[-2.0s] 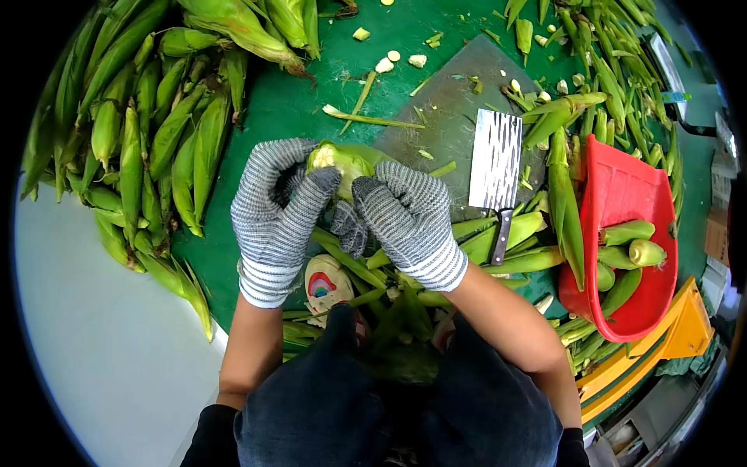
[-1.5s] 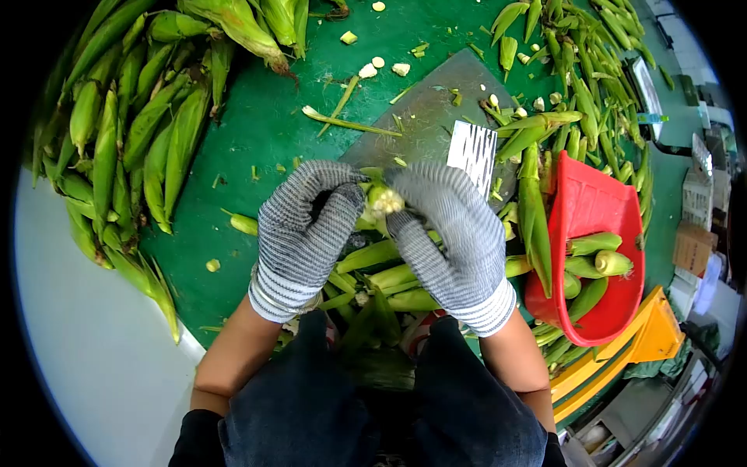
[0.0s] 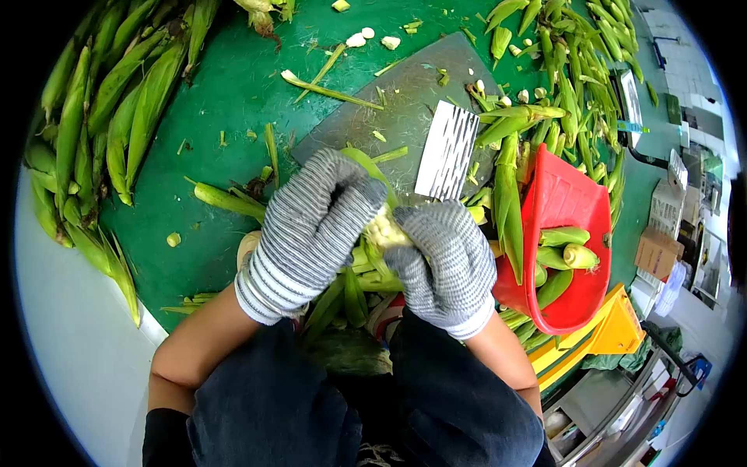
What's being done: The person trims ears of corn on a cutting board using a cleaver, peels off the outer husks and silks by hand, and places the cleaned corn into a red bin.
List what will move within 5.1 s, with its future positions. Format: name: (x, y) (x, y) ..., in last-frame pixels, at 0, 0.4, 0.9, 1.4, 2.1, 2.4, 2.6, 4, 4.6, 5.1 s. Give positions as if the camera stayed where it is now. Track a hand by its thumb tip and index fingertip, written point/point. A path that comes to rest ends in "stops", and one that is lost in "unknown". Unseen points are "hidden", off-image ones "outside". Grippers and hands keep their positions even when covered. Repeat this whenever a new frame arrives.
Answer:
trimmed ear of corn: (376, 210) (287, 206) (579, 282) (581, 263) stops
large ear of corn in green husk: outside outside outside hidden (396, 124) (357, 134) (400, 173) (383, 181) (348, 179) (421, 234)
cleaver with dark handle: (447, 154) (447, 154) (447, 154) (447, 154) (449, 158) (490, 183) (424, 148) (639, 213) (474, 153) (458, 149)
left hand: (378, 202)/(367, 197) (339, 199)/(343, 185) (201, 49)/(202, 45) (261, 18)/(262, 33) (281, 98)/(302, 68) (242, 176)/(234, 143) (293, 195)/(268, 154) (307, 173)/(275, 185) (259, 228)/(273, 221) (281, 251)/(278, 209)
right hand: (397, 241)/(404, 216) (372, 236)/(393, 164) (634, 311)/(631, 299) (625, 335)/(624, 338) (440, 230)/(452, 225) (467, 257)/(474, 249) (428, 229)/(440, 222) (460, 214)/(460, 209) (447, 213)/(450, 221) (410, 210)/(414, 180)

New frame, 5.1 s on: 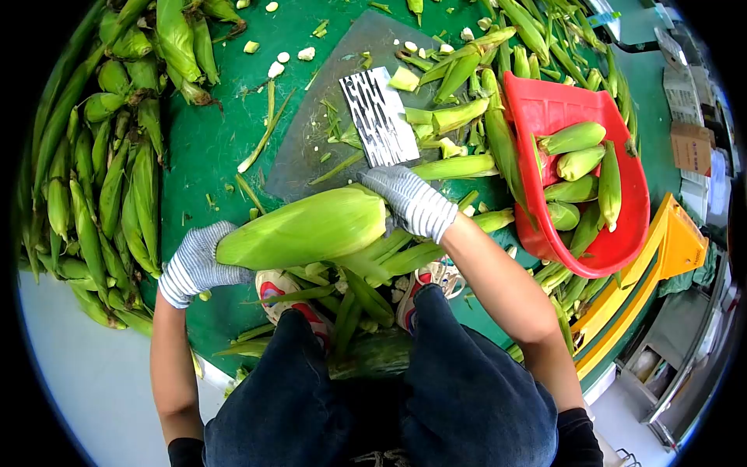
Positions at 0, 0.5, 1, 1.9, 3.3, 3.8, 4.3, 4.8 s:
large ear of corn in green husk: (303, 228) (310, 199) (288, 230) (316, 153) (298, 218) (302, 202) (275, 174) (289, 185)
cleaver with dark handle: (381, 120) (377, 116) (377, 116) (382, 119) (362, 127) stops
left hand: (250, 278)/(242, 244) (269, 262)/(239, 218) (255, 302)/(245, 264) (309, 201)/(285, 164) (307, 263)/(288, 194) (329, 230)/(313, 173) (271, 200)/(253, 161) (253, 177)/(258, 170)
right hand: (357, 201)/(355, 170) (369, 173)/(362, 155) (370, 221)/(347, 191) (397, 201)/(414, 181) (358, 202)/(371, 192) (305, 212)/(322, 218) (295, 187)/(290, 194) (321, 194)/(332, 187)

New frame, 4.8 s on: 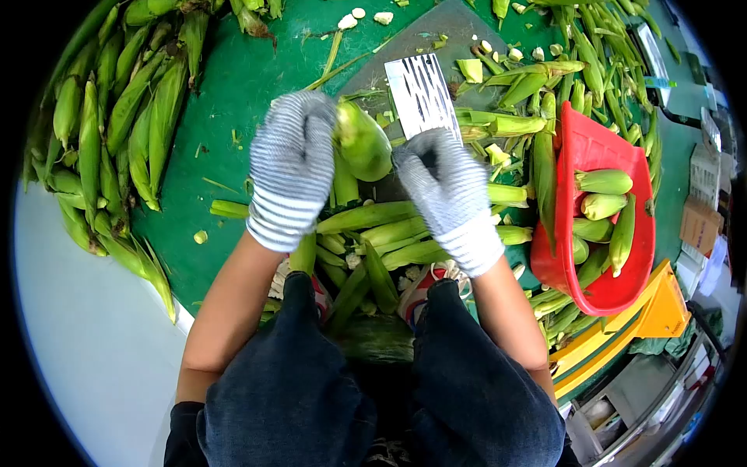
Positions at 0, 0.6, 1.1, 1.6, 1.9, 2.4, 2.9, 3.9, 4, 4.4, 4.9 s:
large ear of corn in green husk: (362, 140) (377, 187) (366, 200) (386, 184) (341, 168) (413, 209) (438, 199) (369, 186) (357, 186) (367, 161) (615, 236)
bunch of loose corn husks: (379, 233) (379, 233) (379, 233) (379, 233) (379, 233) (379, 233) (379, 233) (379, 233) (379, 233) (379, 233) (436, 227)
left hand: (324, 118)/(332, 113) (318, 175)/(326, 168) (323, 167)/(329, 160) (342, 124)/(336, 129) (336, 197)/(321, 192) (398, 216)/(397, 203) (408, 236)/(412, 172) (343, 203)/(358, 154) (321, 201)/(341, 154) (334, 249)/(363, 207) (388, 242)/(399, 182)
right hand: (393, 160)/(404, 158) (400, 184)/(396, 190) (333, 234)/(358, 228) (404, 185)/(420, 184) (358, 190)/(347, 160) (446, 166)/(441, 165) (428, 225)/(462, 217) (400, 226)/(390, 209) (393, 254)/(377, 234) (454, 200)/(476, 160) (607, 253)/(606, 244)

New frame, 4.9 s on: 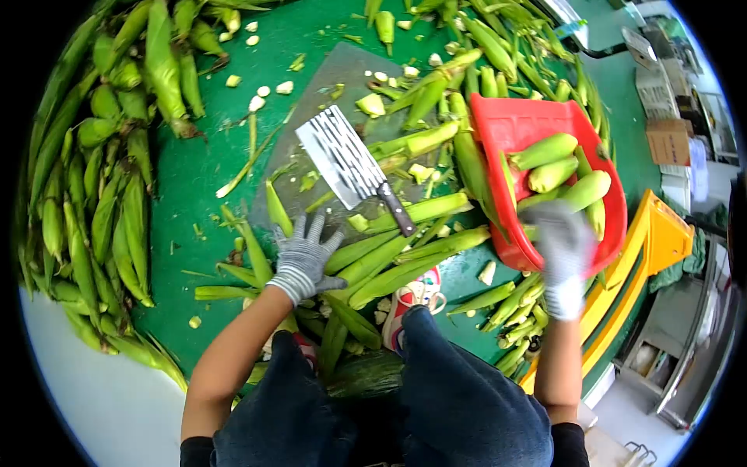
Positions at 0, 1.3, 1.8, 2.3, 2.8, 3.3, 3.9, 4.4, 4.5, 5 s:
cleaver with dark handle: (344, 161) (343, 60) (480, 259) (294, 191) (275, 319) (284, 358) (305, 425) (422, 155) (425, 163) (366, 130)
grey cutting board: (338, 146) (338, 146) (338, 146) (338, 146) (338, 146) (338, 146) (338, 146) (346, 163) (345, 165) (335, 173)
bunch of loose corn husks: (379, 259) (375, 219) (394, 297) (355, 339) (343, 376) hidden hidden hidden hidden hidden
left hand: (342, 285)/(335, 231) (285, 98)/(273, 76) (371, 323)/(389, 301) (330, 339)/(343, 323) (133, 346)/(137, 332) (150, 376)/(152, 364) (179, 323)/(182, 312) (271, 240)/(269, 241) (283, 237)/(279, 238) (257, 233)/(247, 233)
right hand: (533, 224)/(530, 215) (361, 96)/(366, 88) (469, 301)/(477, 289) (356, 214)/(319, 197) (312, 361)/(309, 344) (448, 370)/(446, 357) outside/(355, 453) (468, 241)/(481, 229) (451, 233)/(459, 224) (383, 200)/(396, 182)

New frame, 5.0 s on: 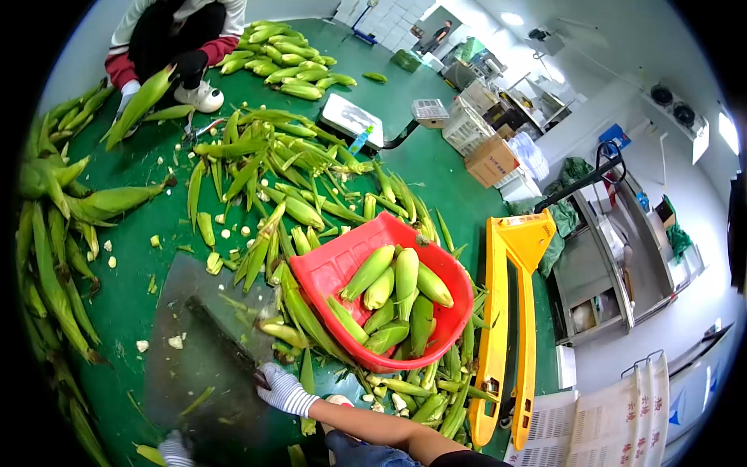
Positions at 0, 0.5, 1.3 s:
cleaver with dark handle: (222, 336) (157, 417) (260, 395)
grey cutting board: (216, 368) (170, 369) (170, 369)
left hand: (186, 438)/(178, 439) outside unknown
right hand: (259, 388)/(261, 371) (208, 446)/(202, 432) (311, 432)/(308, 428)

